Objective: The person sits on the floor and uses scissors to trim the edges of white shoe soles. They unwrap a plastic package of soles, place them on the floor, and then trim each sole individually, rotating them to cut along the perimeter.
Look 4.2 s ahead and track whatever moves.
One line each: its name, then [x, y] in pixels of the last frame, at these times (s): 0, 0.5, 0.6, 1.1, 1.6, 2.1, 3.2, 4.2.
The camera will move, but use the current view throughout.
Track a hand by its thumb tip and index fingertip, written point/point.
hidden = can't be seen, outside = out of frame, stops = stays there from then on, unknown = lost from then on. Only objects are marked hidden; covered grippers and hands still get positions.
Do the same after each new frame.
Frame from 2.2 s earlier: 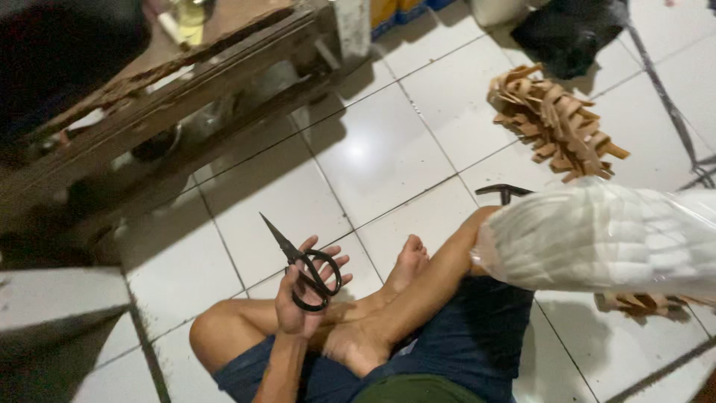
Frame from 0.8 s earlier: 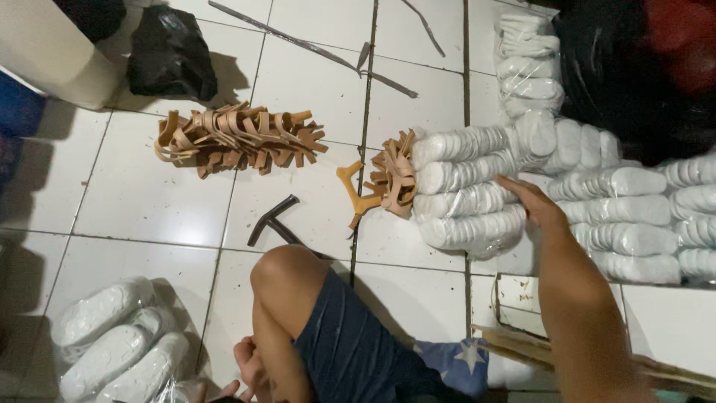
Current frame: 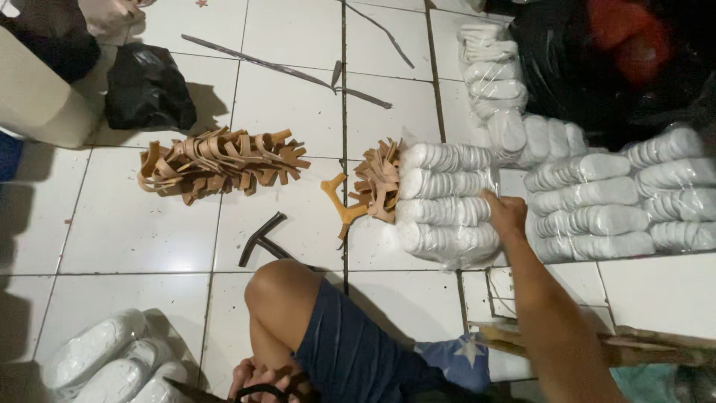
black scissors: [237, 394] [271, 391] [272, 393] [279, 393] [269, 400] outside [131, 301] [187, 340]
clear plastic bag of white soles: [112, 364] [112, 364] [112, 364] [112, 364] [112, 364] [112, 364] outside outside
larger plastic bag of white soles: [447, 204] [437, 222] [433, 221] [546, 153] [528, 189] [474, 253] hidden hidden
left hand: [234, 364]/[256, 353] [235, 369]/[280, 356] [235, 368]/[286, 356] [245, 374]/[298, 353] [245, 369]/[286, 353] outside/[245, 367] outside outside
right hand: [479, 186]/[491, 211] [487, 180]/[494, 192] [489, 175]/[497, 188] [636, 119]/[640, 129] [536, 205]/[576, 173] [297, 322]/[288, 318] [103, 330]/[100, 303] [178, 368]/[181, 343]

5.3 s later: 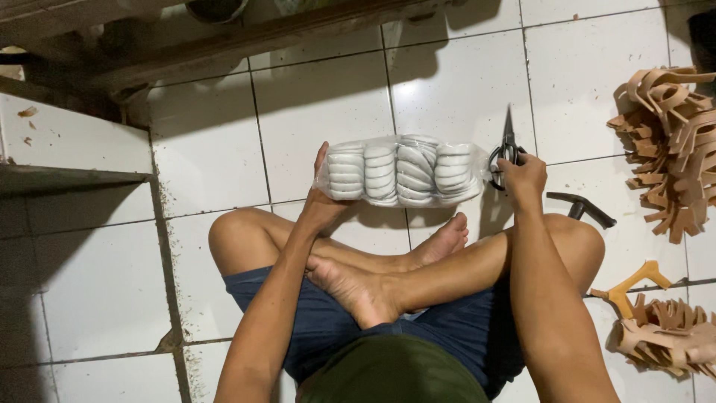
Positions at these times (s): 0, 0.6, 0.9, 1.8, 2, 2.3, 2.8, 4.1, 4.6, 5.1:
clear plastic bag of white soles: [399, 171] [397, 171] [396, 167] [373, 135] [369, 122] [370, 120] [371, 119] [372, 123] [374, 128] [376, 128]
stack of white soles: hidden hidden hidden [383, 190] [374, 178] [371, 192] stops
stack of white soles: hidden hidden hidden [375, 151] [369, 136] [369, 148] stops
stack of white soles: hidden hidden hidden [365, 117] [363, 101] [365, 111] stops
left hand: [371, 198]/[337, 138] [370, 199]/[341, 142] [366, 180]/[338, 125] [382, 179]/[352, 137] [369, 152]/[340, 121] [359, 185]/[350, 183] [395, 182]/[396, 185] [384, 182]/[386, 200] [390, 187]/[393, 199] [390, 185]/[396, 200]
right hand: [495, 153]/[503, 159] [481, 150]/[453, 153] [473, 161]/[446, 171] [399, 195]/[398, 187] [386, 186]/[387, 184] [394, 191]/[393, 195] [435, 177]/[440, 164] [382, 224]/[387, 233] [391, 209]/[394, 201] [393, 208]/[397, 203]

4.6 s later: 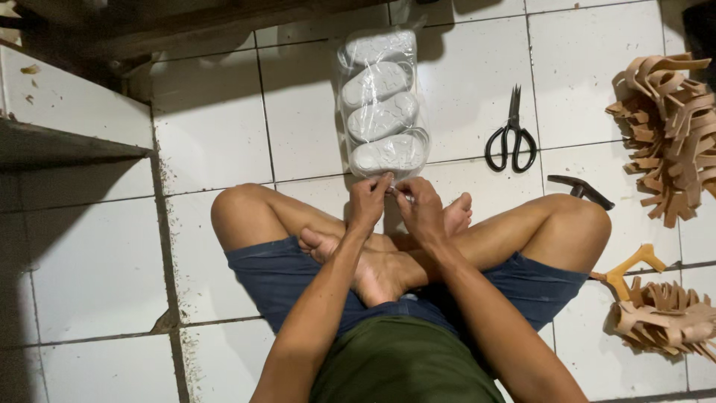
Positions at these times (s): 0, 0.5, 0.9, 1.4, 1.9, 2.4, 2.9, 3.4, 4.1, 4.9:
clear plastic bag of white soles: [380, 106] [383, 108] [382, 108] [383, 104] [378, 115] [377, 114] [375, 118] [376, 115] [373, 121] [367, 128]
stack of white soles: [388, 154] [388, 154] [388, 154] [388, 154] [388, 154] [388, 154] [388, 154] [388, 154] [367, 165] [337, 153]
stack of white soles: [383, 118] [383, 118] [383, 118] [383, 118] [383, 118] [383, 118] [383, 118] [383, 118] [383, 118] [359, 119]
left hand: [395, 167]/[397, 181] [395, 166]/[399, 181] [393, 170]/[397, 172] [387, 172]/[394, 177] [352, 171]/[354, 171] [376, 185]/[377, 179] [376, 216]/[379, 202] [378, 194]/[374, 182] [361, 184]/[366, 175] [359, 155]/[348, 142]
right hand: [395, 189]/[398, 181] [397, 189]/[401, 184] [410, 186]/[410, 178] [387, 175]/[395, 163] [381, 204]/[384, 189] [385, 220]/[382, 203] [393, 205]/[398, 178] [387, 200]/[382, 182] [362, 220]/[355, 212] [447, 81]/[439, 75]

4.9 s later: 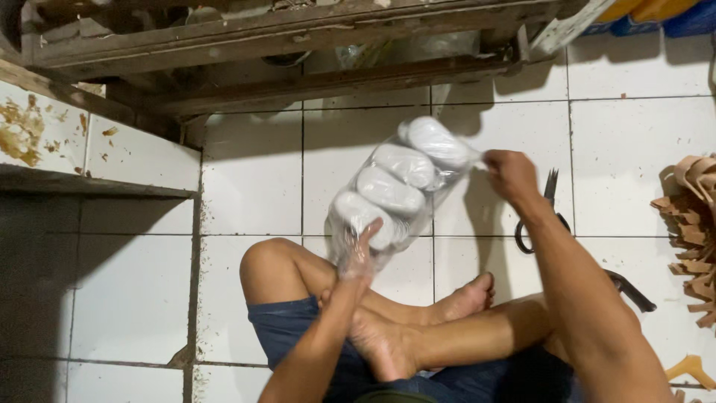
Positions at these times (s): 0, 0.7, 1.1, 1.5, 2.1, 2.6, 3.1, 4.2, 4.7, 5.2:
black scissors: [546, 207] [546, 207] [546, 207] [546, 207] [546, 207] [546, 207] [546, 207] [546, 207] [544, 235] [540, 168]
clear plastic bag of white soles: [397, 188] [447, 166] [445, 163] [452, 167] [477, 158] [507, 166] [502, 167] [531, 161] [484, 166] [480, 160]
stack of white soles: [365, 219] [305, 148] [304, 141] stops
stack of white soles: [390, 190] [452, 157] [452, 157] [452, 157] [473, 147] [374, 176] [359, 134] stops
stack of white soles: [405, 165] [489, 145] [489, 145] [489, 145] [489, 145] [489, 145] [489, 145] [553, 134] [500, 149] [498, 135]
left hand: [386, 220]/[378, 202] [312, 137]/[306, 129] [349, 171]/[360, 165] [406, 149]/[411, 137] [497, 150]/[491, 147] [378, 170]/[373, 166] [367, 139]/[349, 125] [580, 107]/[580, 119] [517, 131]/[507, 141] [505, 135]/[499, 132]
right hand: [482, 157]/[474, 150] [536, 175]/[532, 176] [538, 179]/[534, 177] [542, 184]/[552, 176] [583, 156]/[582, 150] [614, 170]/[622, 164] [592, 191]/[640, 179] [502, 235]/[527, 237] [516, 236]/[514, 240] [515, 184]/[539, 159]

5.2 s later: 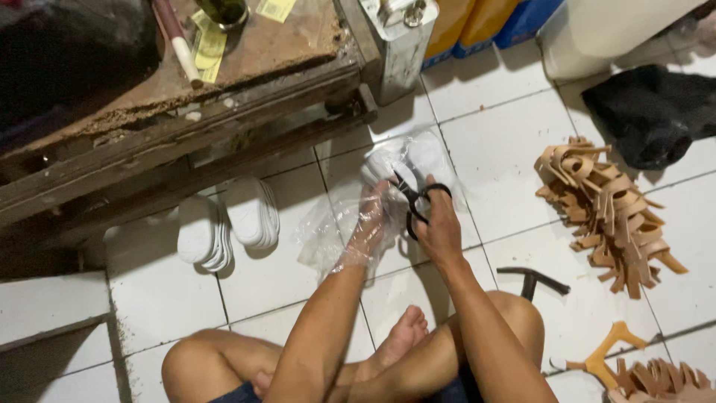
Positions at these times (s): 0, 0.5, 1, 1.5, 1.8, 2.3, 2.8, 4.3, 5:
black scissors: [418, 199] [416, 187] [386, 278] [413, 199] [372, 285] [387, 319] [377, 333] [418, 378] [473, 385]
clear plastic bag of white soles: [380, 196] [384, 215] [390, 202] [403, 166] [396, 179] stops
stack of white soles: [387, 170] [315, 315] [254, 296] [242, 303] [249, 292] [314, 299] [306, 335] stops
white shoe sole: hidden hidden hidden hidden hidden hidden [309, 309] [355, 383] [360, 308]
left hand: [386, 174]/[386, 168] [309, 296]/[313, 276] [260, 276]/[258, 261] [259, 278]/[240, 264] [290, 281]/[252, 262] [331, 304]/[305, 273] [298, 316]/[298, 303] [359, 377]/[375, 332] [335, 293]/[344, 266]
right hand: [416, 211]/[428, 183] [417, 194]/[430, 156] [385, 268]/[387, 269] [400, 180]/[411, 193] [378, 263]/[376, 278] [383, 302]/[388, 320] [374, 321]/[377, 328] [410, 367]/[415, 356] [466, 373]/[462, 378]

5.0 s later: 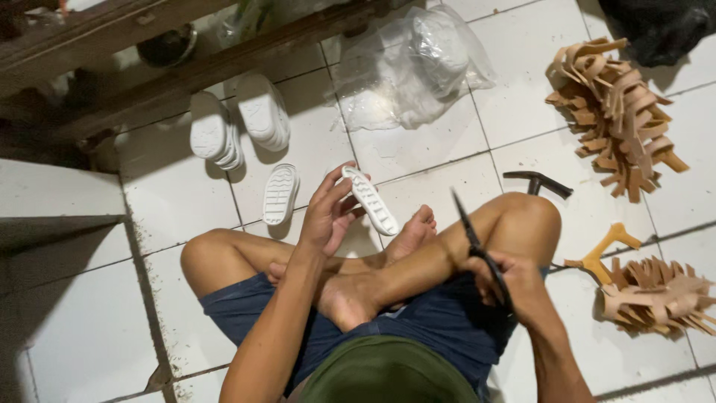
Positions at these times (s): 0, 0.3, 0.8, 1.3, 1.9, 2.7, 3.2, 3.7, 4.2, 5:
black scissors: [479, 252] [433, 257] [422, 253] [415, 240] [421, 232] [435, 198] [429, 244] [434, 249] [410, 243] [416, 236]
white shoe sole: [370, 201] [345, 198] [355, 220] [367, 241] [351, 263] [357, 254] [290, 218] [315, 222] [351, 230] [366, 240]
left hand: [346, 182]/[354, 164] [298, 183]/[312, 149] [322, 216]/[327, 173] [326, 221]/[346, 191] [329, 219]/[368, 227] [389, 246]/[390, 209] [341, 248]/[313, 179] [357, 267]/[338, 197] [382, 294]/[380, 230] [345, 236]/[339, 184]
right hand: [470, 261]/[466, 269] [421, 286]/[433, 248] [414, 281]/[432, 262] [424, 263]/[430, 239] [426, 257]/[448, 244] [410, 223]/[406, 226] [420, 281]/[440, 249] [435, 279]/[447, 258] [418, 269]/[426, 245] [427, 256]/[436, 244]

